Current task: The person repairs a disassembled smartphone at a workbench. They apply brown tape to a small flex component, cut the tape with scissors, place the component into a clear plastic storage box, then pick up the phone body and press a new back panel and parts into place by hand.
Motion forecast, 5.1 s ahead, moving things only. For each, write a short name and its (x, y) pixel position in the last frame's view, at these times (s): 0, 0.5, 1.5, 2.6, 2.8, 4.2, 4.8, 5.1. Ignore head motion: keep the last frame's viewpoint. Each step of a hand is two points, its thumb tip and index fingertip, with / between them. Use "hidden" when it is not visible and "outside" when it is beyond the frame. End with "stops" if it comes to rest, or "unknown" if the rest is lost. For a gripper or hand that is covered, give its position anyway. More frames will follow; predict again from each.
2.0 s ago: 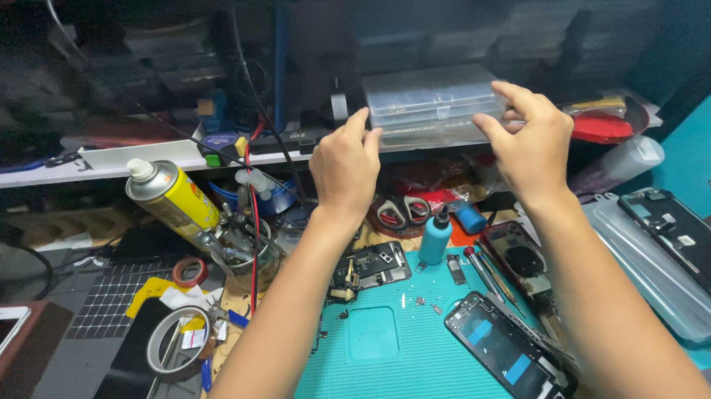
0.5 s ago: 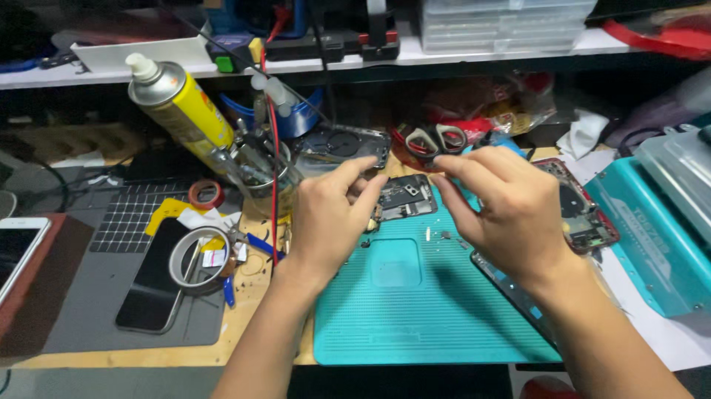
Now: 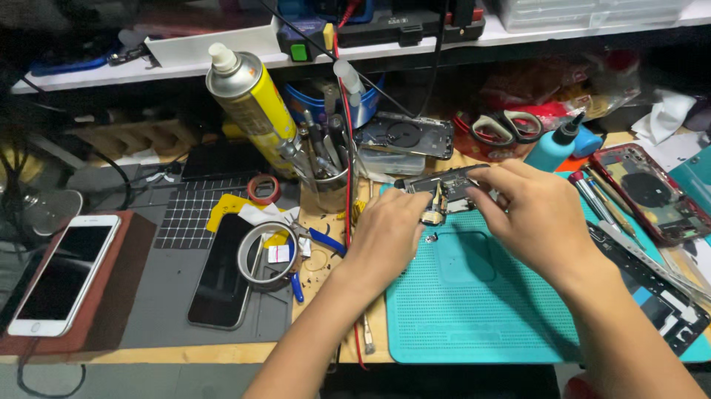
left hand: (421, 228)/(427, 199) (421, 216)/(426, 198) (435, 187)/(436, 178) (445, 178)/(442, 172) (447, 180)/(447, 170) (220, 178)/(205, 164) (358, 194)/(350, 169) (706, 227)/outside
right hand: (472, 191)/(474, 175) (504, 190)/(503, 170) (459, 181)/(451, 179) (462, 185)/(458, 179) (463, 182)/(459, 185) (288, 206)/(302, 202) (387, 175)/(395, 163) outside

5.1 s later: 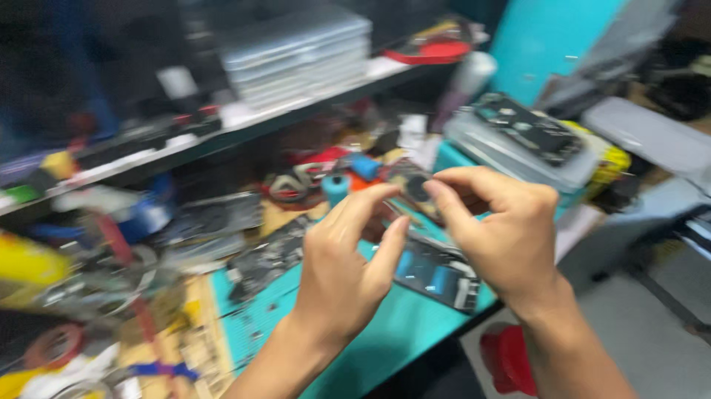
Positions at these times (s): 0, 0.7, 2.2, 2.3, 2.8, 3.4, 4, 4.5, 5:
clear plastic storage box: (650, 135) (668, 129) (653, 84) (578, 99) (304, 231) (296, 255) (371, 185) (604, 113) (603, 107)
bubble wrap sheet: hidden hidden hidden hidden hidden (292, 271) (358, 197) (685, 81) hidden
left hand: (405, 223)/(397, 187) (690, 187)/(653, 144) (675, 88)/(647, 58) (555, 113)/(542, 86) (292, 234)/(281, 207) (256, 272)/(272, 219) (336, 197)/(356, 168) (630, 71)/(558, 56) (638, 69)/(537, 76)
right hand: (434, 186)/(440, 175) (689, 154)/outside (646, 161)/(684, 59) (582, 183)/(613, 70) (324, 277)/(309, 212) (329, 172)/(323, 141) (398, 246)/(377, 173) outside (674, 137)/(664, 126)

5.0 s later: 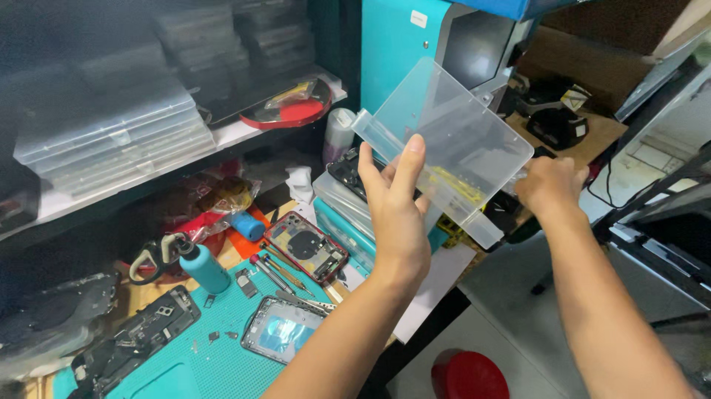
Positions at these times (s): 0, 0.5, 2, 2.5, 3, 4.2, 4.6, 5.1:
clear plastic storage box: (439, 161) (347, 185) (198, 395) stops
left hand: (413, 143)/(368, 138) (313, 215)/(269, 151) outside outside outside outside outside outside
right hand: (527, 174)/(519, 164) (451, 159)/(427, 153) (194, 311)/(206, 281) outside outside outside outside outside

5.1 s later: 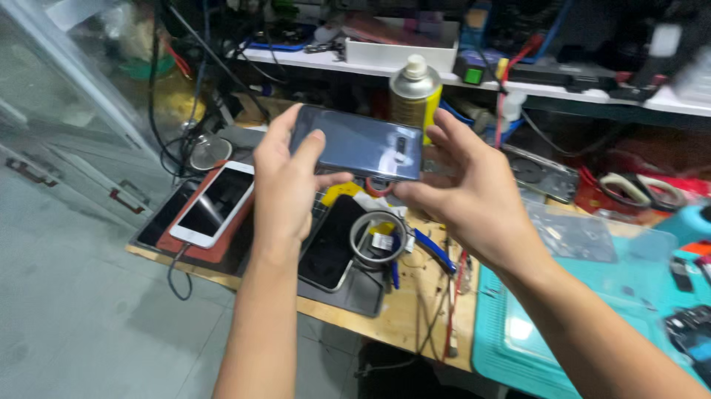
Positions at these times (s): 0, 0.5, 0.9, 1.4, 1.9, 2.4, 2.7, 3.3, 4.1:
black smartphone body: (358, 146) (603, 283) (630, 308) (577, 301) (564, 296) (520, 286) (517, 285) (543, 285) (556, 292)
glossy dark phone back panel: (358, 143) (631, 287) (679, 313) (616, 265) (628, 235) (619, 237) (628, 223) (626, 240) (636, 217)
left hand: (320, 130)/(316, 100) (617, 328)/(558, 212) (679, 358)/(638, 269) (594, 329)/(582, 281) (572, 328)/(558, 256) (533, 319)/(508, 246) (529, 319)/(504, 246) (555, 320)/(530, 245) (565, 322)/(545, 250)
right hand: (399, 191)/(435, 104) (652, 354)/(678, 254) (702, 392)/(700, 298) (671, 312)/(633, 287) (675, 254)/(643, 255) (653, 244)/(642, 243) (663, 242)/(652, 228) (628, 285)/(629, 262) (603, 336)/(597, 268)

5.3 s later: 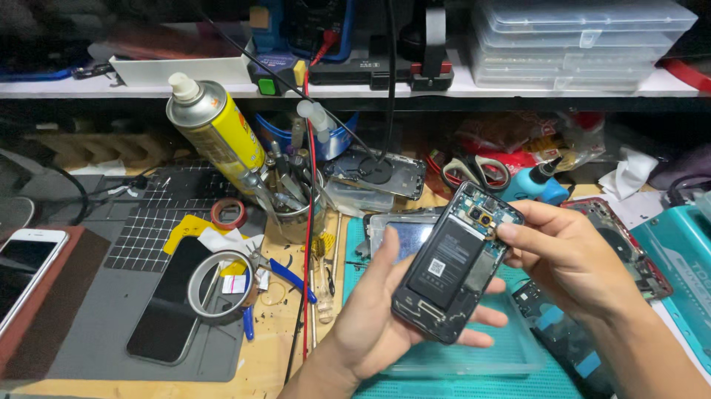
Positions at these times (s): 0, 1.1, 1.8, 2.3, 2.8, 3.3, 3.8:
black smartphone body: (457, 263) (456, 268) (442, 266) stops
left hand: (384, 224)/(480, 245) (450, 257)/(477, 263) (437, 260)/(467, 271) (437, 261)/(459, 261) (436, 261)/(466, 260) stops
right hand: (503, 224)/(484, 211) (472, 244)/(463, 222) (461, 265)/(467, 202) (456, 253)/(455, 205) (457, 249)/(445, 221) (456, 251)/(442, 227) (457, 252)/(438, 228)

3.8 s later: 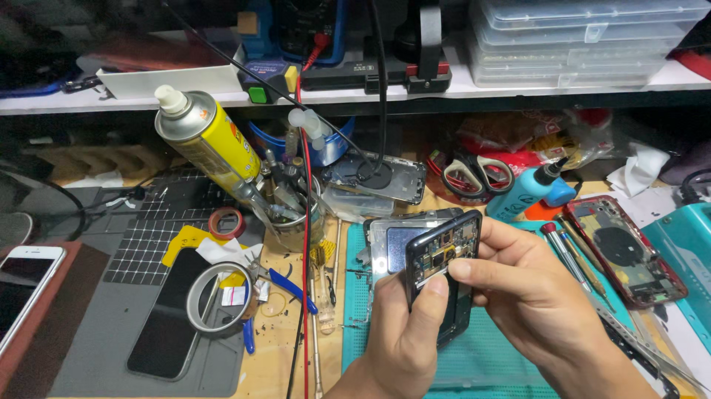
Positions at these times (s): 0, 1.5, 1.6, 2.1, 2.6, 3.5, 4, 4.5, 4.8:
black smartphone body: (442, 277) (439, 282) (436, 282) (419, 275) (418, 252) (421, 268) (428, 261) stops
left hand: (437, 278)/(466, 272) (435, 279)/(460, 275) (429, 276)/(456, 275) (365, 234)/(449, 247) (380, 230)/(438, 225) (410, 291)/(424, 229) (441, 297)/(429, 225) (439, 276)/(426, 220) (423, 265)/(428, 227)
right hand: (460, 261)/(440, 235) (454, 261)/(440, 248) (452, 261)/(438, 247) (454, 287)/(466, 227) (420, 318)/(438, 226) (424, 333)/(428, 230) (437, 323)/(426, 233) (440, 324)/(429, 234) (440, 335)/(426, 241)

